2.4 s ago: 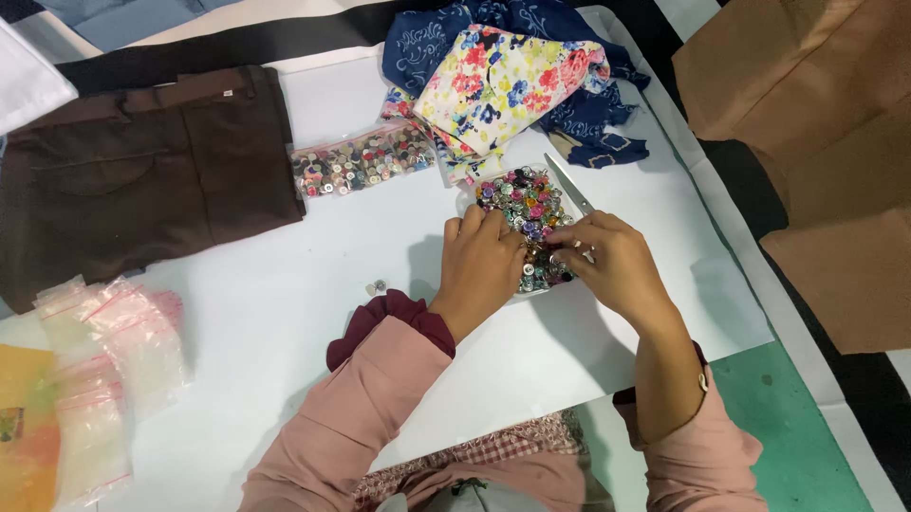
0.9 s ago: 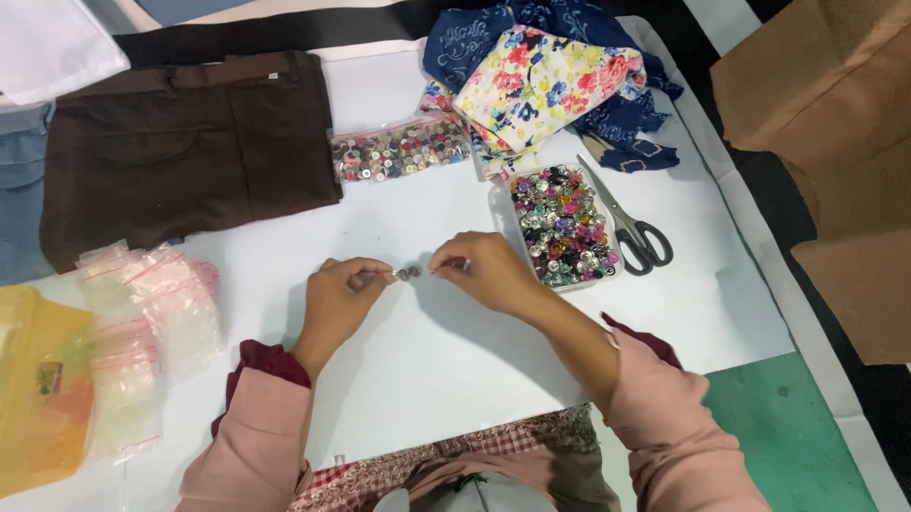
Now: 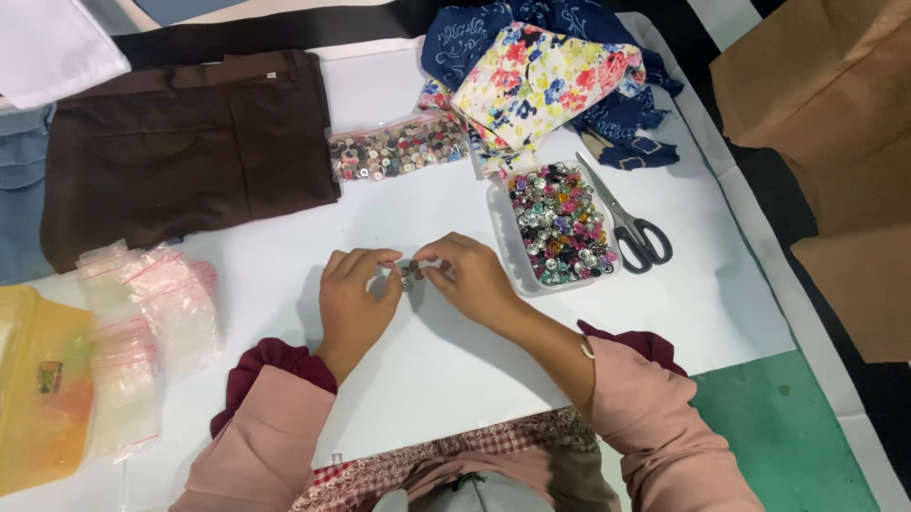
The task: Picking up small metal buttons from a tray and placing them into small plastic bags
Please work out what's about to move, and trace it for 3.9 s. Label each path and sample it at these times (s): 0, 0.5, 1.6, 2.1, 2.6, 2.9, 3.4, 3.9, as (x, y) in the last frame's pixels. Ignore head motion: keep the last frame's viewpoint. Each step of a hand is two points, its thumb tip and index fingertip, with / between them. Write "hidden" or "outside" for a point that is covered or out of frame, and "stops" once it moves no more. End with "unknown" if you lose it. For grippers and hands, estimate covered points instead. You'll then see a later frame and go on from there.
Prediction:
small metal button: hidden hidden (534, 236) (531, 238) (529, 237) (477, 234) (402, 285) (404, 285)
left hand: (392, 269)/(398, 259) (507, 269)/(514, 254) (529, 240)/(524, 242) (520, 237)/(518, 239) (518, 239)/(518, 239) (469, 237)/(470, 235) (396, 286)/(395, 285) (398, 285)/(396, 287)
right hand: (429, 270)/(420, 258) (560, 237)/(550, 226) (550, 240)/(544, 232) (546, 249)/(547, 238) (547, 238)/(548, 235) (538, 227)/(540, 223) (428, 273)/(430, 269) (428, 280)/(427, 275)

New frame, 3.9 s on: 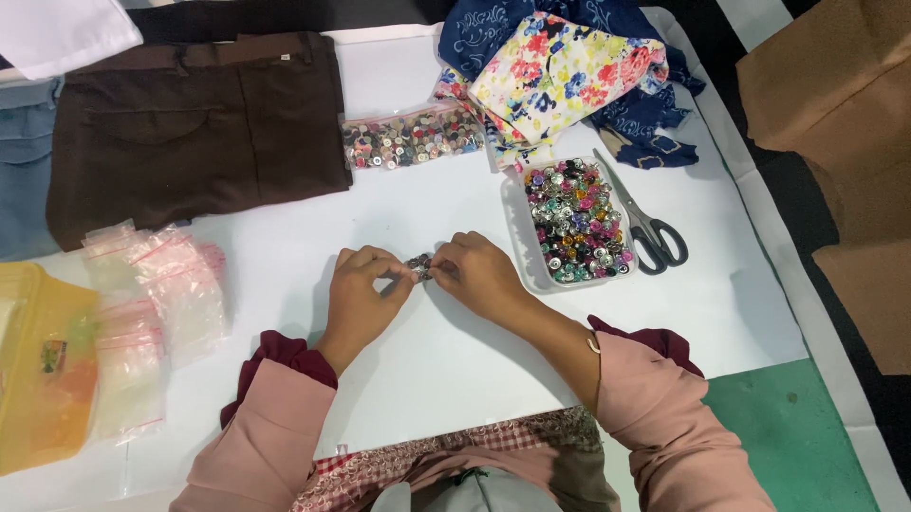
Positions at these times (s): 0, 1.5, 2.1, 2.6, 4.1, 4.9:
small metal button: hidden hidden (546, 218) (469, 213) (417, 270) hidden
left hand: (409, 276)/(407, 278) (538, 224)/(534, 217) (539, 221)/(538, 222) (461, 216)/(458, 216) (417, 280)/(417, 264) (405, 281)/(408, 265)
right hand: (439, 273)/(439, 267) (573, 198)/(575, 187) (571, 196)/(575, 192) (578, 177)/(580, 182) (434, 275)/(429, 269) (443, 268)/(434, 271)

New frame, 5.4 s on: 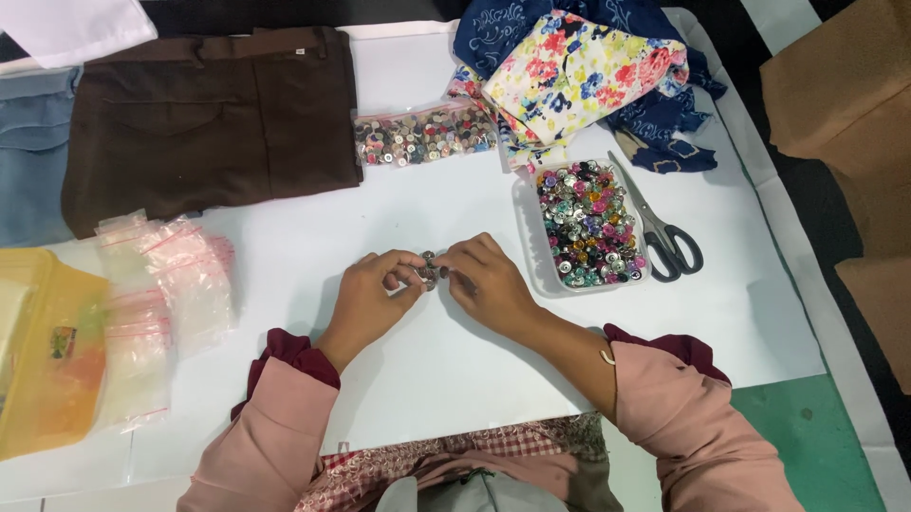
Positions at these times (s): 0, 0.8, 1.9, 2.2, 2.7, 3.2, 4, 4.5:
small clear zip bag: hidden hidden hidden hidden (136, 368) (136, 368) (107, 382) (344, 285)
left hand: (418, 289)/(421, 270) (411, 279)/(417, 265) (410, 276)/(414, 255) (409, 273)/(413, 256) (369, 278)/(372, 262) (168, 417)/(133, 391) (67, 417)/(56, 435) (317, 324)/(293, 288)
right hand: (452, 271)/(436, 264) (453, 273)/(435, 264) (459, 272)/(432, 253) (459, 271)/(434, 256) (461, 264)/(437, 249) (322, 357)/(289, 351) (123, 389)/(97, 386) (365, 267)/(359, 260)

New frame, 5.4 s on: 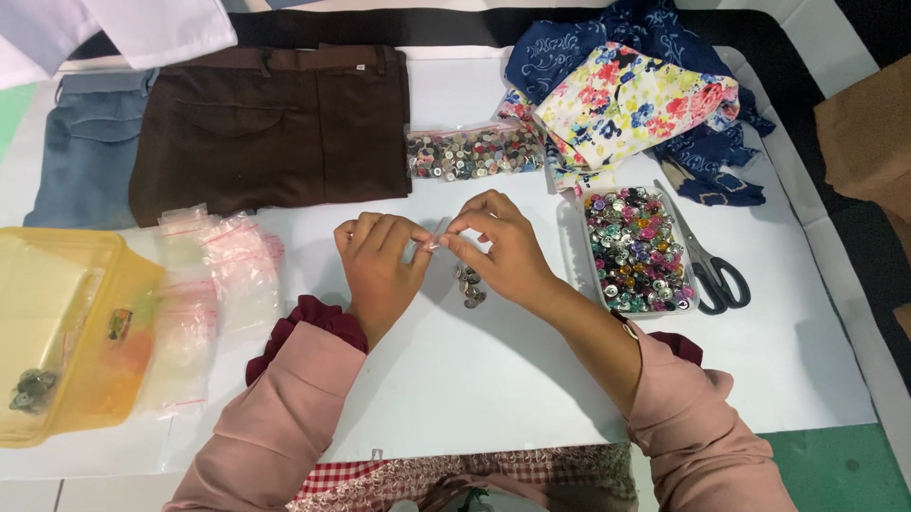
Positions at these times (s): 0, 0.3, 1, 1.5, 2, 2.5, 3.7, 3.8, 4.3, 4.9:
left hand: (427, 237)/(423, 243) (446, 253)/(438, 243) (453, 248)/(433, 215) (447, 245)/(430, 218) (450, 249)/(431, 223) (460, 259)/(444, 228) (446, 242)/(425, 212) (447, 242)/(426, 212) (449, 246)/(428, 216) (465, 260)/(436, 205)
right hand: (447, 238)/(448, 236) (449, 246)/(444, 237) (471, 232)/(462, 222) (474, 281)/(467, 273) (475, 284)/(473, 279) (457, 236)/(458, 227) (468, 278)/(462, 279) (469, 277)/(463, 279) (471, 272)/(470, 269) (455, 231)/(455, 227)

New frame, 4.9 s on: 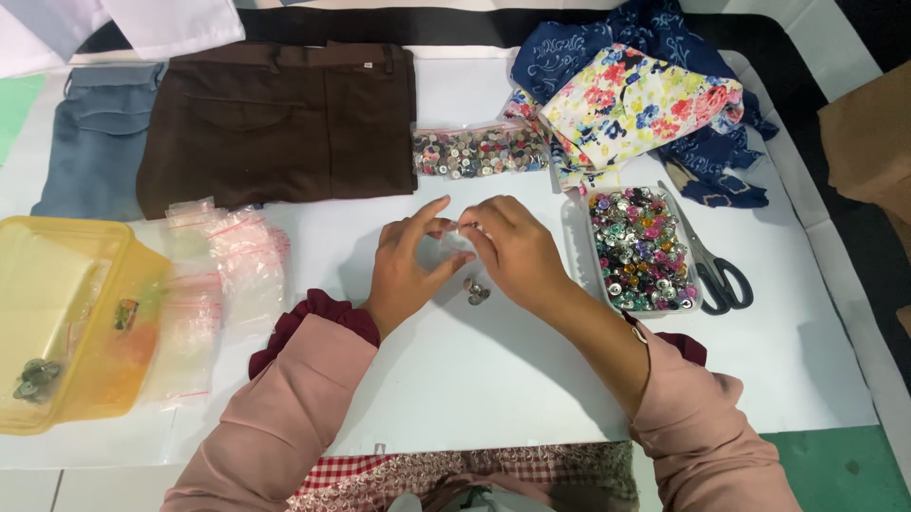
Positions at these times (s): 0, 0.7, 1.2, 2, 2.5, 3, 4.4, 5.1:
small clear zip bag: (447, 247) (437, 248) (438, 251) (446, 245) (432, 248) (436, 249) (443, 243) (331, 290)
bunch of small metal buttons: (475, 290) (475, 294) hidden hidden hidden hidden (443, 256) (329, 317)
left hand: (473, 256)/(446, 200) (457, 239)/(431, 193) (459, 241)/(437, 199) (463, 249)/(446, 203) (456, 237)/(434, 197) (460, 243)/(438, 201) (462, 247)/(457, 229) (308, 273)/(307, 276)
right hand: (464, 226)/(464, 222) (468, 276)/(470, 268) (475, 274)/(468, 273) (461, 225)/(463, 226) (484, 308)/(479, 303) (491, 286)/(487, 284) (464, 226)/(464, 218) (331, 314)/(328, 241)

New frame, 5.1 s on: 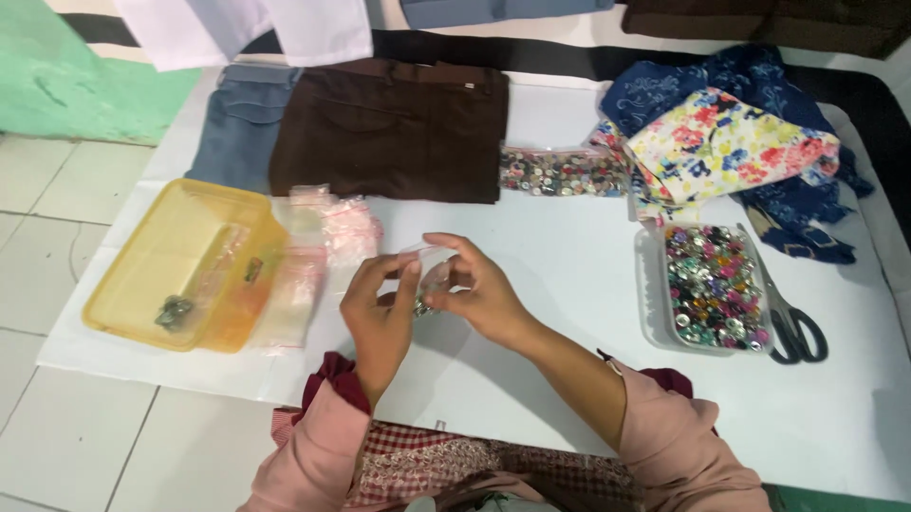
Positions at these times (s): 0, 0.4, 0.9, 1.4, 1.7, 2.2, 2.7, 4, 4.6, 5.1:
small clear zip bag: (426, 280) (274, 290) (145, 252) (148, 281) (137, 274) (160, 280) (153, 277) (240, 250) hidden hidden
bunch of small metal buttons: (423, 303) (285, 312) (171, 274) (165, 299) (149, 299) (163, 305) (157, 302) (233, 261) hidden hidden
left hand: (412, 262)/(410, 265) (247, 276)/(236, 264) (112, 256)/(91, 240) (123, 294)/(120, 273) (145, 287)/(114, 262) (141, 279)/(146, 280) (152, 276)/(142, 273) (503, 195)/(515, 133) (671, 275)/(676, 257) (671, 274)/(686, 258)
right hand: (422, 301)/(427, 238) (287, 307)/(268, 255) (170, 262)/(162, 246) (182, 284)/(154, 254) (163, 275)/(157, 267) (195, 267)/(190, 269) (185, 259)/(176, 261) (522, 242)/(519, 220) (733, 268)/(725, 250) (728, 282)/(729, 254)

